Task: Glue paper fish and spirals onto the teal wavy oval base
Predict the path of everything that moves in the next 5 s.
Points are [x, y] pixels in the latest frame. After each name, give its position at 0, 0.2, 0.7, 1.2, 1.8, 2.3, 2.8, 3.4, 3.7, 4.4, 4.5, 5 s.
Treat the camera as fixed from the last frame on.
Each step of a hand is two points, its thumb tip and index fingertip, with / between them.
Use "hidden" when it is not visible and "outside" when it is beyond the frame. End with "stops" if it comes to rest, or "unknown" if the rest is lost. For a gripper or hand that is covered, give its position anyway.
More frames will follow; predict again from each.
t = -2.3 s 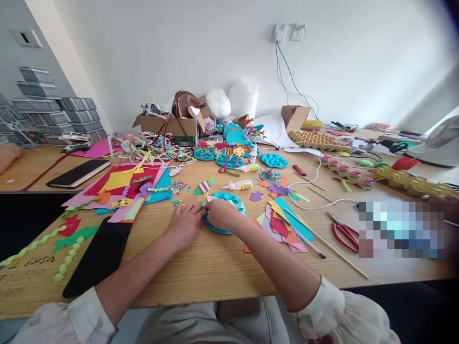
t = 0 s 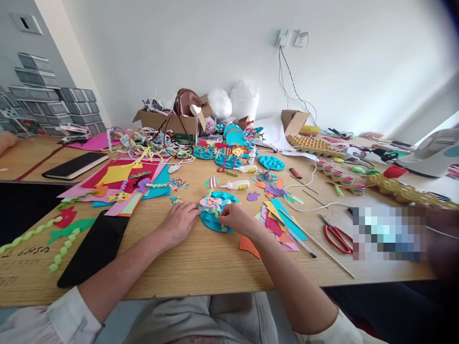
pink polka-dot paper fish on a spiral: [210, 203] [209, 203] [227, 205] [226, 203] [224, 204] [227, 205] [226, 205] [231, 210] [223, 211] [223, 215] [221, 215] [226, 218]
left hand: [195, 217]/[201, 216] [195, 218]/[202, 216] [194, 219]/[202, 216] [209, 241]/[223, 234] [214, 245]/[224, 232] [215, 245]/[223, 232] [216, 241]/[221, 234] stops
right hand: [222, 220]/[221, 223] [223, 220]/[222, 223] [225, 221]/[226, 224] [223, 221]/[224, 227] [224, 222]/[225, 229] [225, 223]/[226, 229] [224, 223]/[224, 229] [225, 225]/[223, 230] [230, 230]/[227, 231] [225, 227]/[221, 228] [225, 227]/[221, 229] [227, 227]/[225, 229]

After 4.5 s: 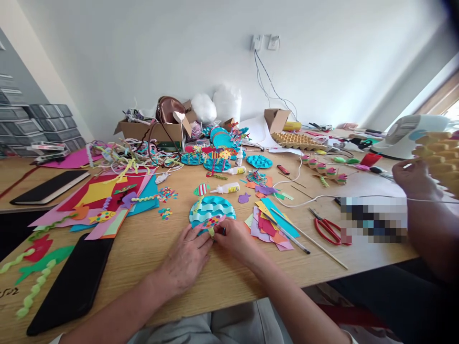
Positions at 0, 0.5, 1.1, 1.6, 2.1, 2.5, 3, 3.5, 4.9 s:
pink polka-dot paper fish on a spiral: [213, 223] [218, 225] [216, 224] [216, 222] [217, 214] [221, 208] [223, 210] [212, 222] [221, 223]
right hand: [217, 235]/[214, 237] [220, 235]/[218, 237] [222, 243]/[218, 251] [221, 241]/[217, 248] [220, 243]/[216, 250] [221, 244]/[217, 250] [220, 246]/[216, 251] [222, 236]/[218, 239] [217, 236]/[220, 243]

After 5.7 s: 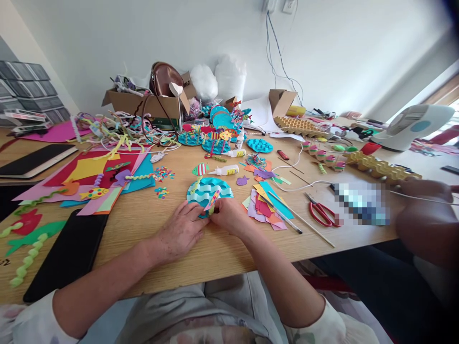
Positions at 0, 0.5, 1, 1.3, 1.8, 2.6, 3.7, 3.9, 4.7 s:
pink polka-dot paper fish on a spiral: [213, 200] [215, 198] [214, 201] [213, 213] [208, 214] [212, 202] [214, 196] [215, 196] [202, 204]

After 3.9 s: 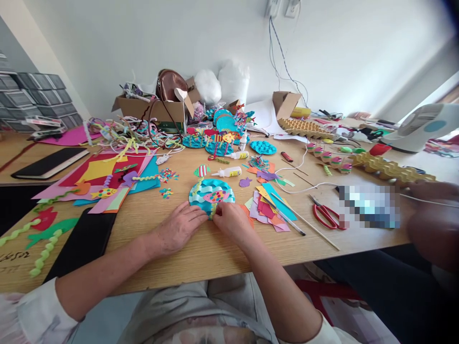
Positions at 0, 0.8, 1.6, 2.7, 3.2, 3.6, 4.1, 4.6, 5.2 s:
pink polka-dot paper fish on a spiral: [217, 197] [205, 205] [217, 204] [221, 205] [218, 199] [220, 204] [218, 208] stops

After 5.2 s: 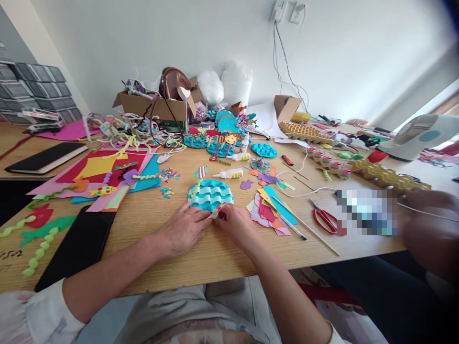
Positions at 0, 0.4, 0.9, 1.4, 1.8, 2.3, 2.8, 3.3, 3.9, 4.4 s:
pink polka-dot paper fish on a spiral: [217, 210] [219, 195] [214, 196] [214, 205] [214, 198] [217, 198] [222, 201] [218, 194] stops
left hand: [204, 229]/[214, 221] [206, 230]/[214, 222] [204, 230]/[214, 221] [205, 230]/[214, 223] [204, 231]/[213, 222] [204, 232]/[213, 222] [206, 233]/[214, 225] [201, 233]/[212, 224] [194, 228]/[205, 222] [181, 198]/[193, 198]
right hand: [219, 217]/[216, 218] [218, 215]/[217, 217] [218, 216]/[215, 219] [218, 216]/[215, 218] [219, 217]/[216, 219] [219, 217]/[216, 220] [221, 218]/[218, 219] [221, 219]/[218, 220] [227, 224]/[224, 225] [243, 215]/[242, 222]

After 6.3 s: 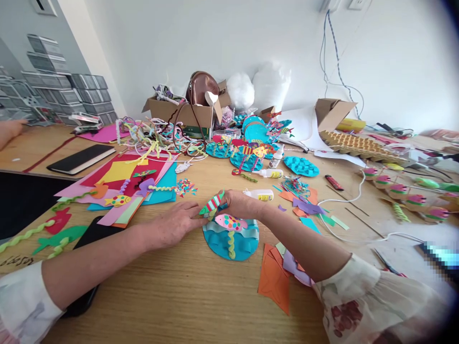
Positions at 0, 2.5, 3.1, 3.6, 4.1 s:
green striped paper fish on a spiral: [213, 204] [203, 208] [202, 206] [202, 206] [196, 208]

